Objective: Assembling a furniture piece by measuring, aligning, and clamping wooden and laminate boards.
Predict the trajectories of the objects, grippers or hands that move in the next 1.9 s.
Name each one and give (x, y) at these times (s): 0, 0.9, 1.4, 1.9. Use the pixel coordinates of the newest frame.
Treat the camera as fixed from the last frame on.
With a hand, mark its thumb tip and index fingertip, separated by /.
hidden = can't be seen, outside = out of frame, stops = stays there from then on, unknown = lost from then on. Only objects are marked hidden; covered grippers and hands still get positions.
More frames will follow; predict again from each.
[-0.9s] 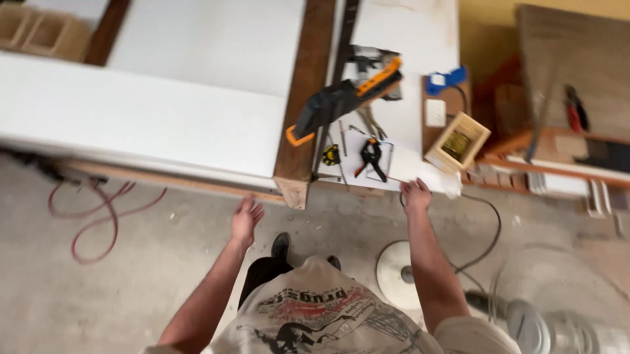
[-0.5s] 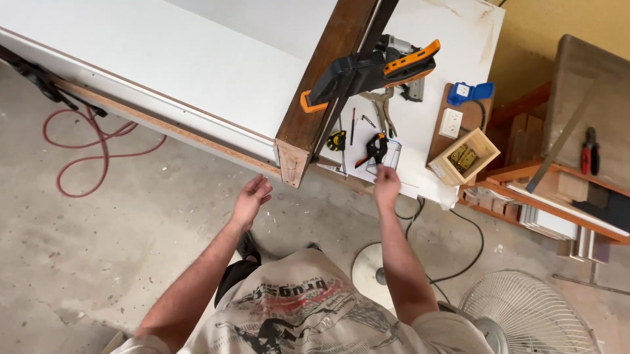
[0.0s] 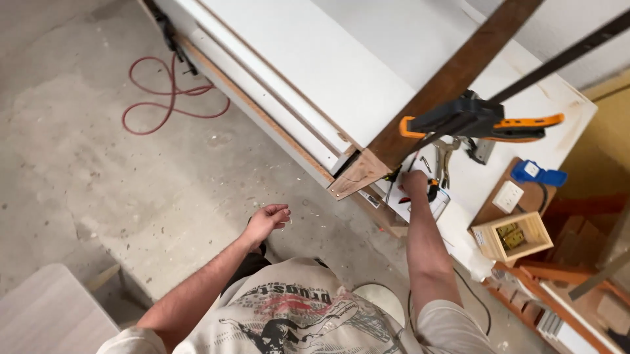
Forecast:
red and black pencil: (411, 165) (200, 175) (96, 85) outside
left hand: (288, 211)/(287, 207) (191, 181)/(197, 175) (105, 96)/(112, 96) (59, 5)/(65, 13)
right hand: (402, 179)/(409, 184) (212, 195)/(214, 193) (143, 127)/(144, 129) (94, 31)/(95, 33)

